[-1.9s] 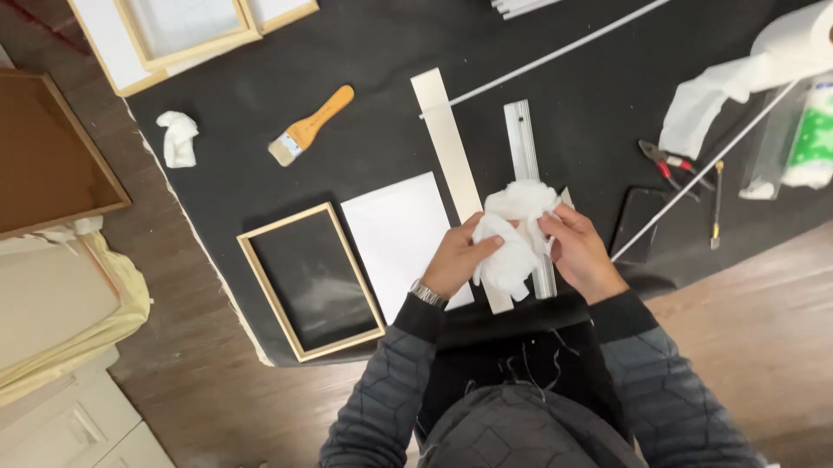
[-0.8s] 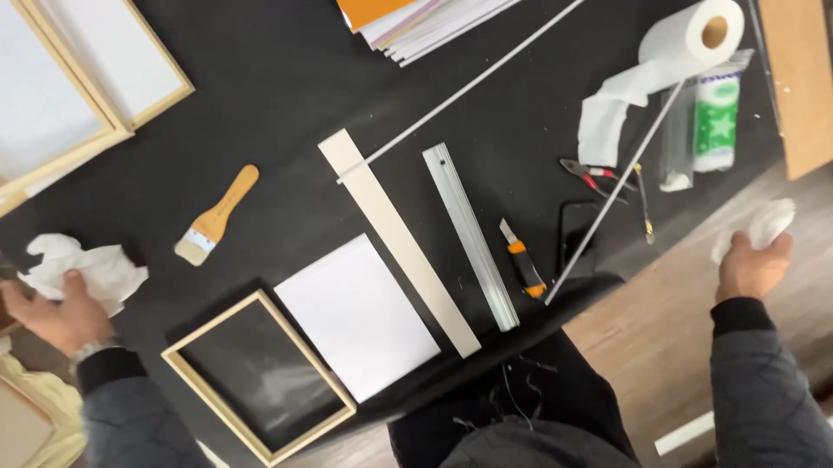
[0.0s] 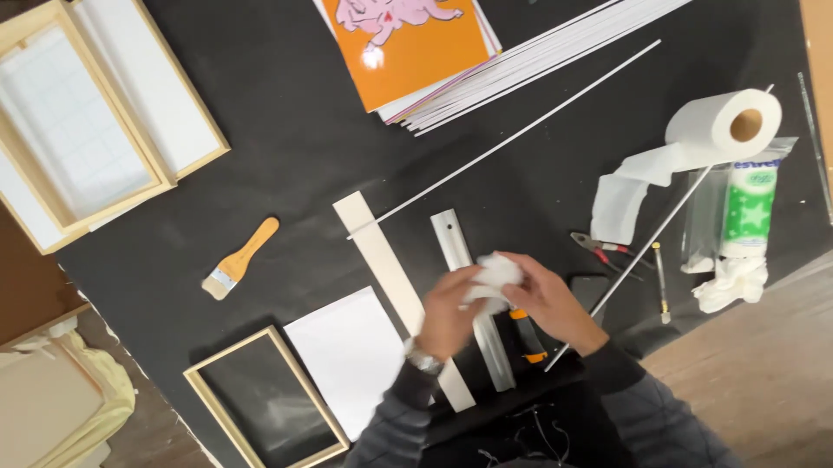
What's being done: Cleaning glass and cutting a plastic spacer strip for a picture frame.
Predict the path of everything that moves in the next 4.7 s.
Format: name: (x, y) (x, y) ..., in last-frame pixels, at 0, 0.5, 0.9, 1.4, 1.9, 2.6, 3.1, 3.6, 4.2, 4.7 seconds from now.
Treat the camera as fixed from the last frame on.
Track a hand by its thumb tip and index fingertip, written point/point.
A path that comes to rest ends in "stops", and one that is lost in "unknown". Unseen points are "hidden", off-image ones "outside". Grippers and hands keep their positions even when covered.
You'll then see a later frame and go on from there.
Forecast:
clear glass pane: hidden outside outside outside outside (680, 112) (529, 236) (428, 392) (351, 418) (348, 409)
long crumpled white tissue: (484, 294) (564, 62) (507, 8) (512, 24) (519, 8) (593, 261) (474, 403) outside outside (346, 458)
folded white tissue: (500, 272) (689, 29) outside outside outside (767, 201) (647, 280) (556, 376) (450, 408) (440, 397)
left hand: (478, 299)/(482, 275) (556, 67)/(542, 55) (515, 30)/(497, 29) (487, 38)/(502, 32) (524, 19)/(507, 18) (580, 266)/(579, 254) (466, 412)/(462, 390) outside outside outside/(339, 449)
right hand: (504, 289)/(497, 258) (699, 21)/(713, 4) outside outside outside (763, 207)/(768, 176) (696, 269)/(688, 254) (568, 396)/(547, 361) (462, 423)/(447, 384) (451, 411)/(436, 378)

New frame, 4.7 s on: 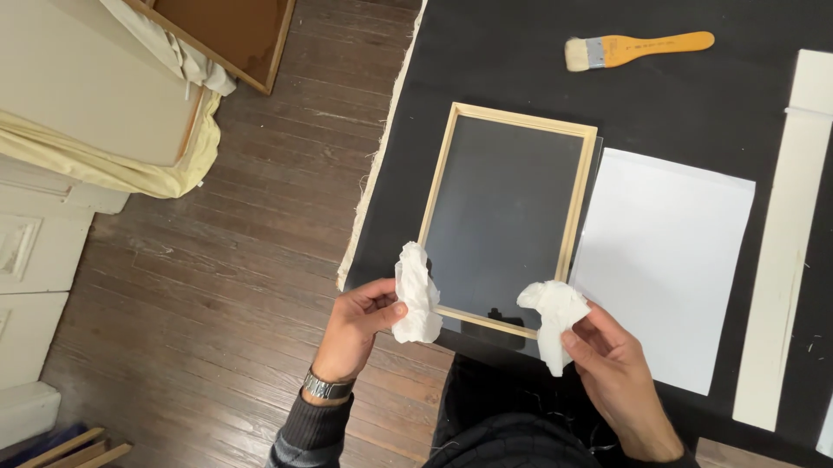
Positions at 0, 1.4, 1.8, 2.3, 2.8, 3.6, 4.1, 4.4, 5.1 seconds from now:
clear glass pane: (508, 227) (509, 223) (510, 220) (512, 201) (509, 206) (515, 222) stops
long crumpled white tissue: (415, 295) (419, 284) (383, 285) (386, 338) (396, 346) (406, 343) (404, 346) stops
folded white tissue: (554, 317) (556, 305) (562, 309) (561, 299) (563, 309) (586, 315) (630, 252) (571, 186) (541, 207)
left hand: (402, 304)/(410, 283) (407, 299)/(412, 275) (375, 306)/(376, 278) (384, 292)/(392, 269) (400, 297)/(401, 276) (413, 292)/(419, 270) (413, 290)/(417, 269) (413, 287)/(418, 265) (410, 285)/(412, 265)
right hand: (568, 335)/(563, 296) (544, 353)/(563, 280) (548, 347)/(569, 282) (544, 331)/(569, 272) (539, 343)/(575, 271) (592, 324)/(601, 289) (647, 270)/(648, 244) (597, 198)/(588, 193) (547, 239)/(547, 232)

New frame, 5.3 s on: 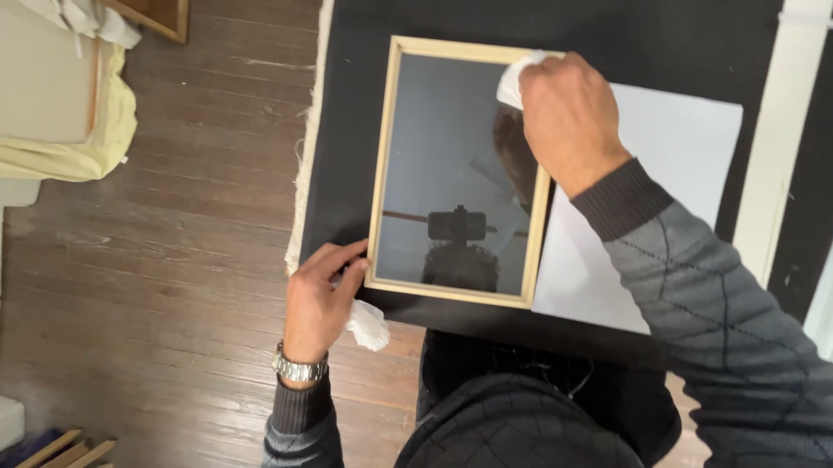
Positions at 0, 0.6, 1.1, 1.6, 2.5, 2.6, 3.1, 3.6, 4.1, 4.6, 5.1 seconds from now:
flat wooden-handled brush: outside outside outside outside outside (416, 6) (387, 69) (470, 302) outside (537, 315) (424, 30)
long crumpled white tissue: (367, 324) (360, 328) (375, 326) (372, 368) (489, 379) (489, 379) (482, 378) (478, 382) (472, 370) (474, 385) (475, 384)
folded white tissue: (518, 78) (470, 66) (406, 108) (363, 298) (508, 358) (507, 358) (500, 356) (497, 353) (494, 350) (496, 366) (495, 364)
left hand: (364, 259)/(363, 235) (380, 287)/(361, 237) (373, 267)/(354, 236) (365, 308)/(347, 313) (498, 333)/(499, 320) (498, 335)/(500, 323) (491, 336)/(489, 313) (491, 335)/(491, 318) (482, 341)/(487, 323) stops
right hand: (540, 91)/(537, 89) (484, 69)/(484, 60) (420, 116)/(415, 105) (498, 81)/(488, 72) outside (422, 32)/(419, 22) (442, 139)/(424, 133) (470, 227)/(464, 250) (614, 67)/(605, 34) (577, 319)/(552, 327) (429, 12)/(437, 0)

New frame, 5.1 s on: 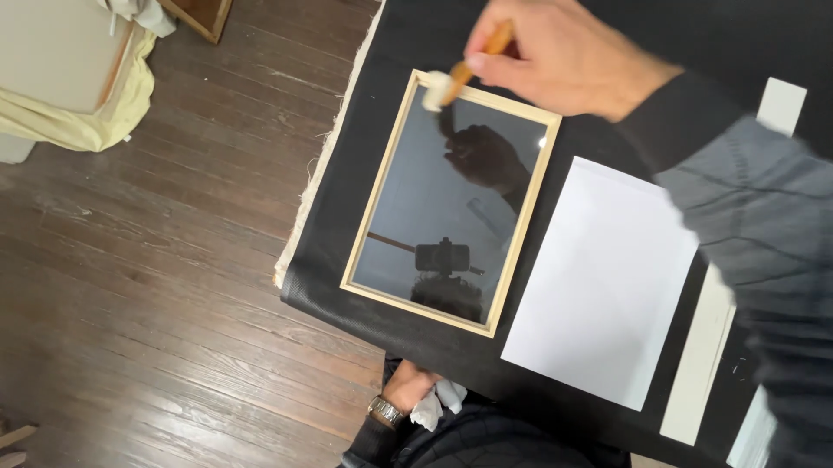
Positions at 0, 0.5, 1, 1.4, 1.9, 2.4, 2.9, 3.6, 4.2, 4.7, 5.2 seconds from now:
flat wooden-handled brush: (465, 70) (432, 48) (504, 125) (539, 173) (377, 155) (458, 224) (467, 261) (387, 228) (414, 113) (401, 317) (471, 201)
folded white tissue: (450, 394) (455, 392) (455, 394) (458, 388) (461, 384) (459, 382) (460, 383) (460, 378) (462, 381) (460, 388) (459, 391)
left hand: (445, 371)/(448, 355) (450, 370)/(451, 358) (450, 369)/(454, 354) (453, 366)/(455, 352) (453, 363)/(456, 344) (452, 362)/(454, 341) (451, 361)/(452, 337) (452, 358)/(451, 330) (454, 358)/(456, 337) (458, 361)/(458, 341) (452, 366)/(458, 347)
right hand: (474, 57)/(483, 49) (461, 61)/(469, 51) (457, 96)/(473, 80) (479, 145)/(509, 121) (380, 198)/(397, 171) (453, 232)/(481, 213) (431, 271)/(466, 250) (385, 226)/(395, 200) (405, 135)/(421, 129) (394, 275)/(404, 274) (481, 216)/(470, 204)

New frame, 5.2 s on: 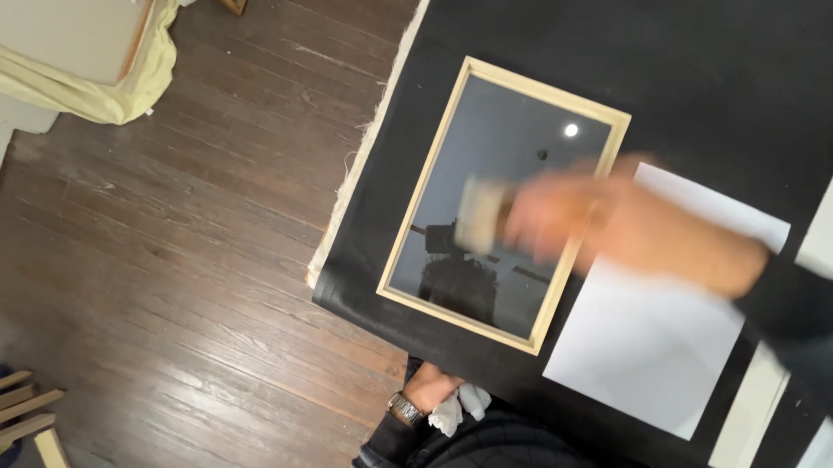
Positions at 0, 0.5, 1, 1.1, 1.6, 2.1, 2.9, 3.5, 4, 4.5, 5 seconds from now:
clear glass pane: (502, 204) (502, 204) (502, 204) (502, 204) (502, 204) (529, 138) (543, 114) (547, 183) (521, 179) (512, 177) (527, 182)
small wooden picture frame: (502, 204) (502, 204) (502, 204) (502, 204) (502, 204) (530, 138) (542, 121) (548, 184) (521, 179) (512, 178) (527, 183)
flat wooden-handled brush: (521, 216) (648, 115) (640, 417) (593, 280) (672, 299) (634, 266) (668, 269) (681, 313) (525, 327) (696, 237) (540, 305)
long crumpled white tissue: (445, 415) (441, 415) (441, 413) (442, 419) (335, 344) (377, 251) (375, 279) (346, 276) (339, 256) (332, 248) (349, 257)
folded white tissue: (474, 400) (469, 402) (468, 402) (468, 408) (350, 257) (370, 176) (341, 202) (323, 148) (306, 139) (294, 135) (317, 138)
left hand: (468, 374)/(475, 355) (466, 367)/(474, 353) (463, 374)/(470, 356) (457, 376)/(467, 357) (382, 256)/(385, 224) (402, 180)/(408, 140) (382, 186)/(379, 151) (369, 132)/(365, 125) (344, 125)/(352, 99) (344, 119)/(343, 102) (354, 126)/(360, 102)
right hand: (532, 233)/(517, 218) (630, 201)/(636, 186) (641, 304)/(614, 297) (641, 307)/(610, 306) (614, 258)/(619, 239) (588, 232)/(606, 179) (619, 222)/(640, 205) (704, 276)/(686, 260) (527, 374)/(513, 343) (670, 331)/(658, 310) (555, 358)/(531, 336)

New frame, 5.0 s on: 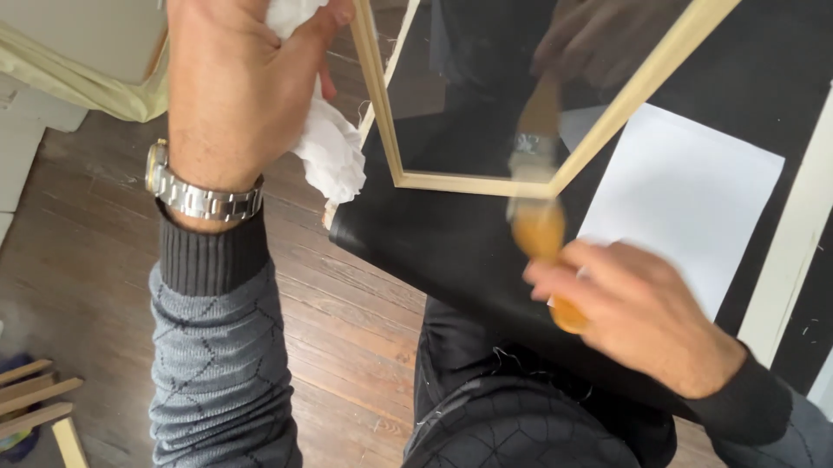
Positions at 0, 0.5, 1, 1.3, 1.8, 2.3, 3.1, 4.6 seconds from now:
clear glass pane: (508, 65) (516, 67) (532, 59) (523, 79) (514, 83) (490, 65) (517, 69) (531, 85)
small wooden picture frame: (508, 65) (516, 67) (532, 59) (523, 79) (514, 83) (490, 65) (517, 69) (531, 85)
flat wooden-handled brush: (544, 247) (503, 284) (477, 124) (438, 254) (440, 258) (615, 184) (552, 268) (519, 349)
long crumpled white tissue: (331, 152) (336, 157) (333, 159) (322, 175) (321, 175) (306, 180) (333, 174) (331, 184)
folded white tissue: (294, 14) (312, 15) (316, 9) (303, 28) (298, 33) (265, 38) (295, 36) (319, 37)
left hand: (331, 5)/outside (336, 16)/outside (343, 7)/outside (326, 23)/outside (330, 28)/outside (288, 45)/outside (324, 19)/outside (341, 35)/outside
right hand: (561, 306)/(533, 277) (520, 310)/(500, 298) (469, 187)/(447, 177) (464, 285)/(436, 277) (450, 318)/(429, 305) (567, 296)/(574, 257) (571, 324)/(544, 303) (519, 382)/(505, 360)

